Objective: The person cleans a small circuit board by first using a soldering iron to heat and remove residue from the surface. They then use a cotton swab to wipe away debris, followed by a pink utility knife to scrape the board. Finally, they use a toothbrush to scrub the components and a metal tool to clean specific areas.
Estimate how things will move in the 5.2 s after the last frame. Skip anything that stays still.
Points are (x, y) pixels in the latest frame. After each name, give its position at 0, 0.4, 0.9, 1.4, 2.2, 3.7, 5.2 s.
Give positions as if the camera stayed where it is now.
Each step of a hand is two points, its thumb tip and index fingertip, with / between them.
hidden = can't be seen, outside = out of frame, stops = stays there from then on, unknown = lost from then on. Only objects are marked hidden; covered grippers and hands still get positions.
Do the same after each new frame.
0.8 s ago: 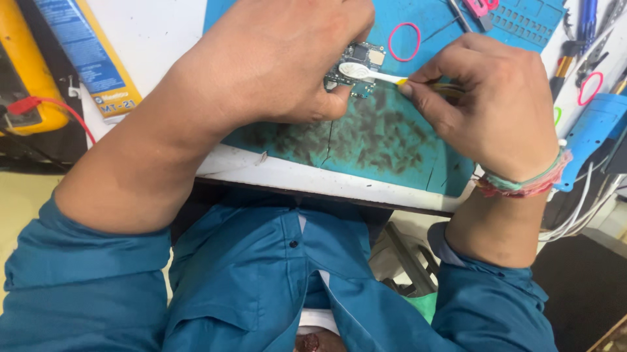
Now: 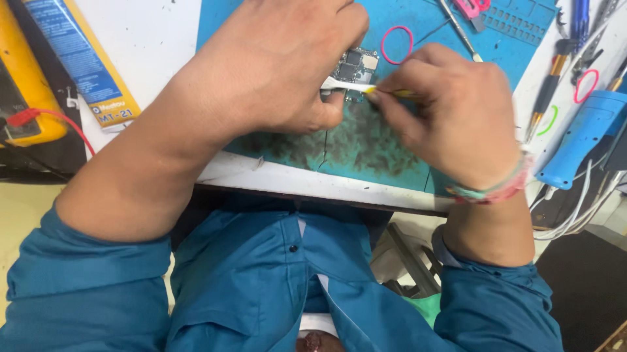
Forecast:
small circuit board: (351, 72) (348, 78) (361, 74) (346, 80) (345, 85) stops
yellow and white toothbrush: (377, 91) (407, 69) (491, 21) (441, 56) (405, 67) (518, 15) (518, 15)
pink utility knife: (470, 7) (470, 7) (470, 7) (470, 7) (470, 7) (494, 60) (439, 70)
pink rubber band: (397, 45) (397, 45) (442, 27) (437, 29) stops
left hand: (335, 94)/(339, 38) (332, 105)/(345, 32) (329, 102)/(336, 42) (331, 112)/(326, 38) (323, 114)/(327, 43) (332, 98)/(325, 40) (333, 94)/(332, 35)
right hand: (379, 97)/(389, 90) (396, 74)/(413, 71) (463, 41)/(476, 23) (455, 58)/(464, 60) (389, 64)/(401, 64) (425, 50)/(445, 48) (368, 66)/(367, 58)

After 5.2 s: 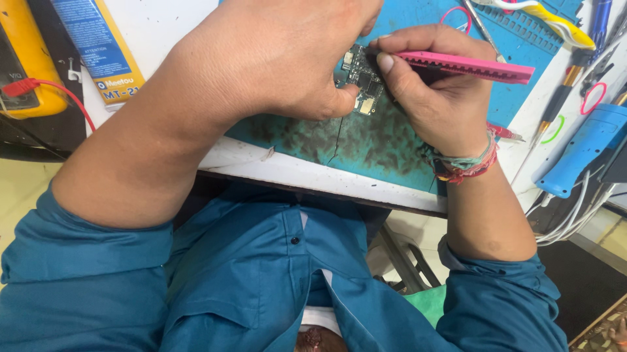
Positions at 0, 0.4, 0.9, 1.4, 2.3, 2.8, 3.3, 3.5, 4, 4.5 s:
small circuit board: (362, 79) (363, 78) (362, 78) (363, 80) (366, 77) (357, 71) (355, 67) stops
pink utility knife: (458, 65) (457, 64) (457, 65) (459, 66) (488, 47) (482, 59) (475, 62) stops
left hand: (346, 84)/(350, 22) (345, 83)/(348, 23) (345, 83)/(349, 22) (344, 85)/(348, 23) (356, 105)/(347, 13) (328, 104)/(337, 33) (331, 94)/(341, 35) (337, 91)/(345, 32) stops
right hand: (385, 57)/(384, 48) (385, 56)/(383, 47) (384, 57)/(385, 47) (387, 57)/(385, 48) (416, 26)/(424, 17) (420, 37)/(422, 33) (398, 54)/(406, 49) (396, 57)/(403, 52) stops

